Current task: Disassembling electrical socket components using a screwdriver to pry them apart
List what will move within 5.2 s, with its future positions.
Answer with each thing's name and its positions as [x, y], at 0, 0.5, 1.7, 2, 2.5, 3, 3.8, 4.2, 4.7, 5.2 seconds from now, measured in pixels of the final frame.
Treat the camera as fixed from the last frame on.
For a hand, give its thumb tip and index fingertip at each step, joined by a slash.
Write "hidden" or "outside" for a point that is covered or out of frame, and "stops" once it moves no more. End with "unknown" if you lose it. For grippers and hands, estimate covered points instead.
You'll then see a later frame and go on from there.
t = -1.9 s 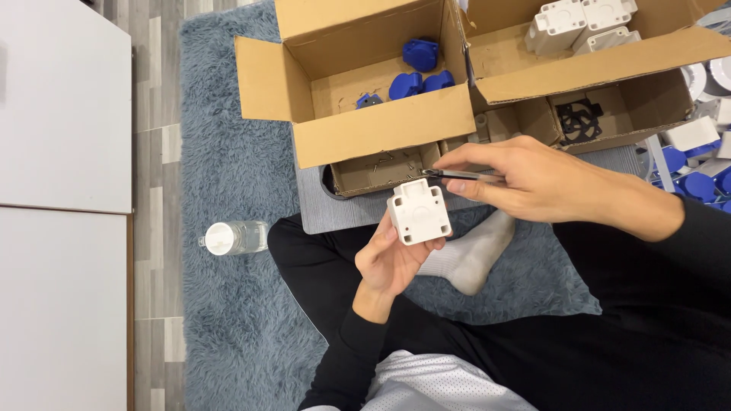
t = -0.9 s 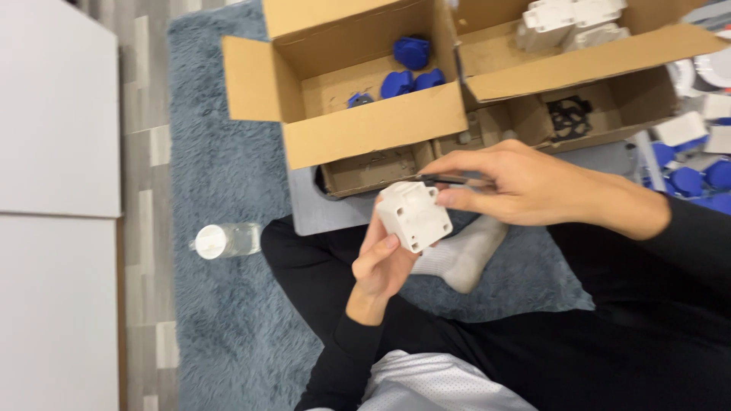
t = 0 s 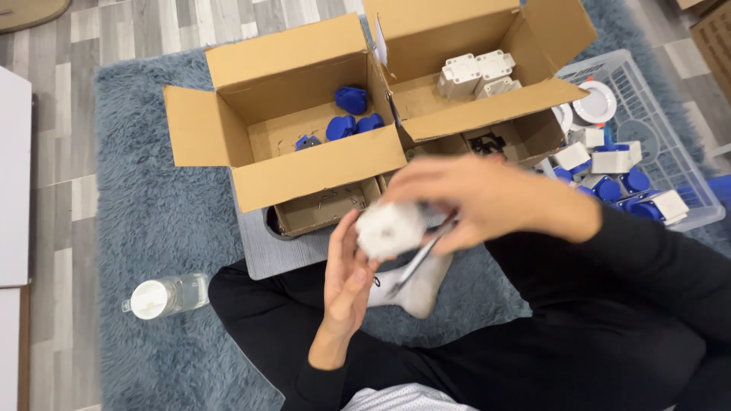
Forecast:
white square socket housing: [391, 229] [462, 77] [435, 72] [437, 69] [432, 75] stops
orange-handled screwdriver: [440, 234] [495, 56] [456, 69] [486, 64] [484, 65] [497, 53] [477, 204] [470, 203] [467, 188] [482, 184]
left hand: [369, 273]/[356, 211] [300, 317]/[296, 311] [266, 286]/[258, 274] [258, 297]/[260, 298] [251, 290]/[251, 288] [252, 294]/[254, 277] [254, 280]/[254, 272] [257, 287]/[253, 275] [262, 281]/[253, 271] [277, 271]/[250, 260]
right hand: [438, 246]/[382, 204] [491, 87]/[474, 50] [454, 83]/[431, 48] [454, 83]/[440, 53] [488, 88]/[493, 63] [489, 69]/[498, 49] [507, 207]/[473, 201] [503, 207]/[470, 191] [491, 200]/[471, 186] [655, 167]/[685, 146]

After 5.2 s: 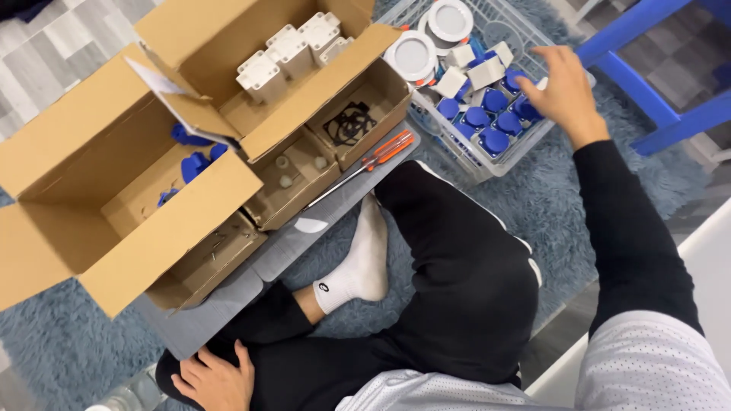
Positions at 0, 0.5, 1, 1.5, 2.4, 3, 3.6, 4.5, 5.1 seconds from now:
white socket with blue lid: [532, 103] [538, 105] [388, 183] [251, 336] [228, 339] [235, 338] [238, 339] [238, 343] [243, 344]
left hand: [237, 341]/[202, 348] [244, 346]/[207, 347] [314, 351]/[303, 322] [295, 315]/[264, 306] [306, 309]/[249, 288] [309, 312]/[258, 289] [311, 315]/[262, 289] [313, 318]/[263, 292] [320, 317]/[269, 288]
right hand: [521, 80]/[535, 49] [535, 123]/[541, 87] [462, 178]/[390, 97] [290, 341]/[262, 297] [261, 320]/[262, 306] [272, 322]/[266, 299] [281, 314]/[265, 319] [284, 321]/[269, 317] [285, 304]/[271, 324]

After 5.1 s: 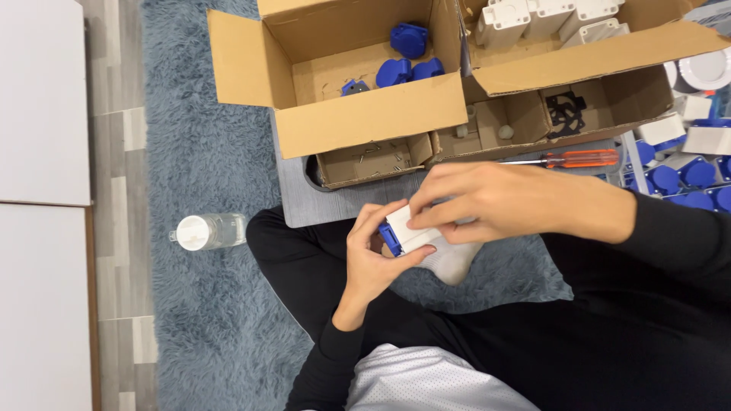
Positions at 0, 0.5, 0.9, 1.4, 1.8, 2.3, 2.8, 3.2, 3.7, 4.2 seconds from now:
orange-handled screwdriver: [548, 161] [548, 161] [548, 161] [554, 160] [577, 167] [593, 141] [554, 180] [542, 185] [530, 185] [520, 194]
white socket with blue lid: [407, 229] [388, 229] [382, 225] [389, 243] [381, 235] [372, 227] [355, 223] stops
small white threaded plug: hidden [485, 116] [469, 127] [469, 127] [469, 127] hidden hidden hidden hidden hidden
left hand: [434, 251]/[404, 199] [399, 244]/[374, 215] [362, 255]/[366, 188] [383, 263]/[381, 203] [393, 262]/[373, 211] [397, 244]/[355, 214] [382, 241]/[340, 217] [388, 240]/[344, 217] [397, 239]/[347, 217] [395, 235]/[348, 212]
right hand: [440, 220]/[419, 229] [493, 133]/[487, 108] [584, 150]/[585, 136] [587, 178]/[605, 148] [613, 184]/[627, 163] [632, 104]/[611, 133] [646, 129]/[600, 149] [629, 159]/[586, 150] [595, 161]/[577, 156] [590, 157]/[563, 160]

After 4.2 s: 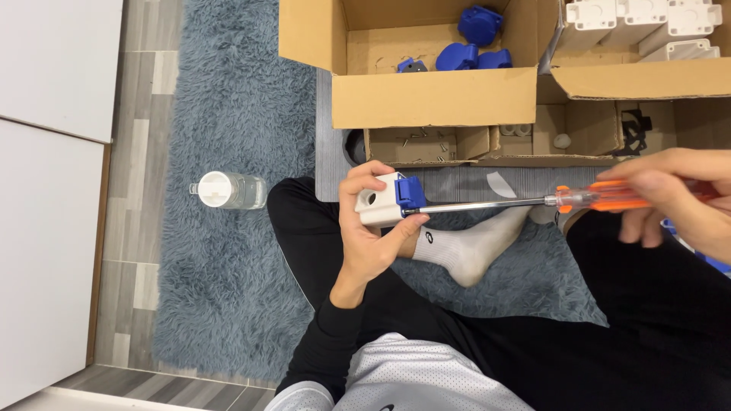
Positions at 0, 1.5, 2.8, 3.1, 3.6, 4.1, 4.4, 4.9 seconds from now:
orange-handled screwdriver: [565, 200] [567, 187] [568, 187] [566, 190] [568, 190] [570, 194] [568, 184] [564, 191]
left hand: [424, 220]/[384, 186] [425, 224]/[384, 190] [424, 221]/[382, 190] [422, 219]/[381, 190] [424, 218]/[382, 191] [424, 219]/[383, 191] [407, 226]/[383, 188] [404, 224]/[377, 190]
right hand: [642, 176]/[610, 175] [628, 194]/[626, 180] [614, 209]/[606, 150] [624, 195]/[616, 169] [623, 184]/[614, 162] [622, 179]/[608, 168] [623, 199]/[629, 173] [612, 205]/[600, 178]

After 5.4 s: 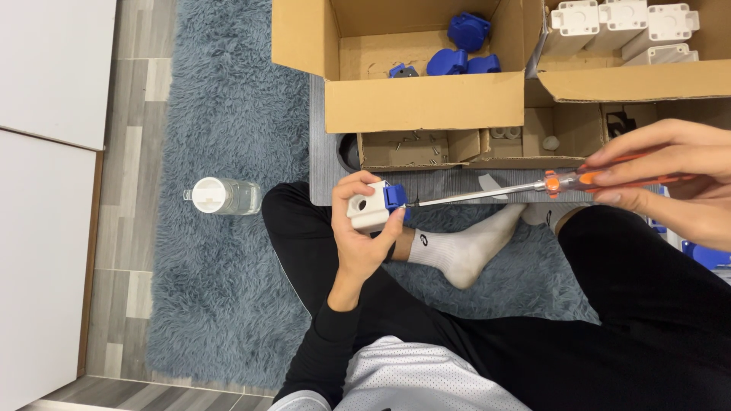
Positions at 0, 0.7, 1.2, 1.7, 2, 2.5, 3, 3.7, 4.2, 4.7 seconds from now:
orange-handled screwdriver: [556, 183] [585, 141] [582, 143] [578, 153] [576, 174] [567, 182] [557, 191] stops
white socket with blue lid: [378, 205] [355, 159] [371, 196] [384, 201] [390, 201] [397, 206] stops
left hand: [400, 215]/[371, 191] [396, 156]/[354, 140] [406, 212]/[366, 162] [397, 220]/[383, 176] [416, 225]/[393, 184] [426, 231]/[407, 191] stops
right hand: [606, 199]/[601, 181] [642, 160]/[649, 144] [664, 151]/[662, 108] [674, 143]/[661, 114] [670, 161]/[656, 130] [650, 172]/[644, 140] [615, 204]/[619, 177] [620, 198]/[612, 181] [618, 196]/[608, 181] [622, 181]/[610, 167]

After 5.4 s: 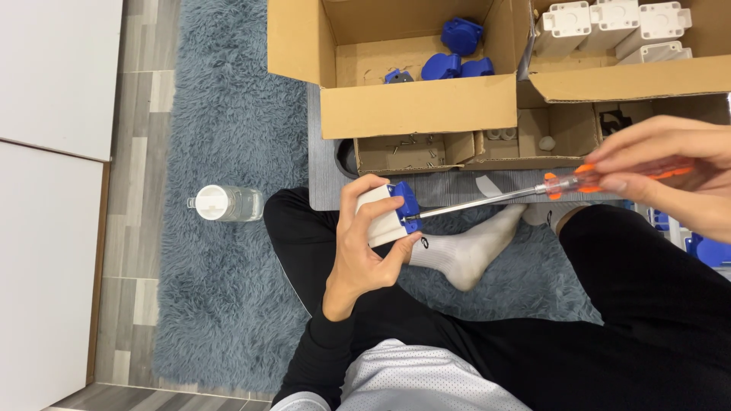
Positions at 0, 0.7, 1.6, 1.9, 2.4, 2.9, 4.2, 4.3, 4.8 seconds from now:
orange-handled screwdriver: [555, 186] [557, 183] [555, 190] [556, 187] [553, 190] [554, 185] [583, 144] [580, 145] [571, 174]
white socket with blue lid: [388, 213] [391, 216] [394, 218] [393, 218] [391, 218] [384, 220] [372, 206] [375, 207] [389, 210]
left hand: [418, 236]/[401, 202] [422, 238]/[404, 203] [421, 242]/[403, 204] [410, 236]/[399, 203] [407, 235]/[396, 205] [404, 228]/[397, 210] [402, 228]/[361, 189] [404, 229]/[363, 197] [421, 235]/[389, 203]
right hand: [618, 184]/[605, 168] [611, 188]/[602, 167] [603, 191]/[594, 164] [597, 208]/[585, 159] [605, 198]/[594, 181] [613, 192]/[608, 185] [658, 144]/[662, 101] [657, 147]/[660, 102] [649, 164]/[651, 130]

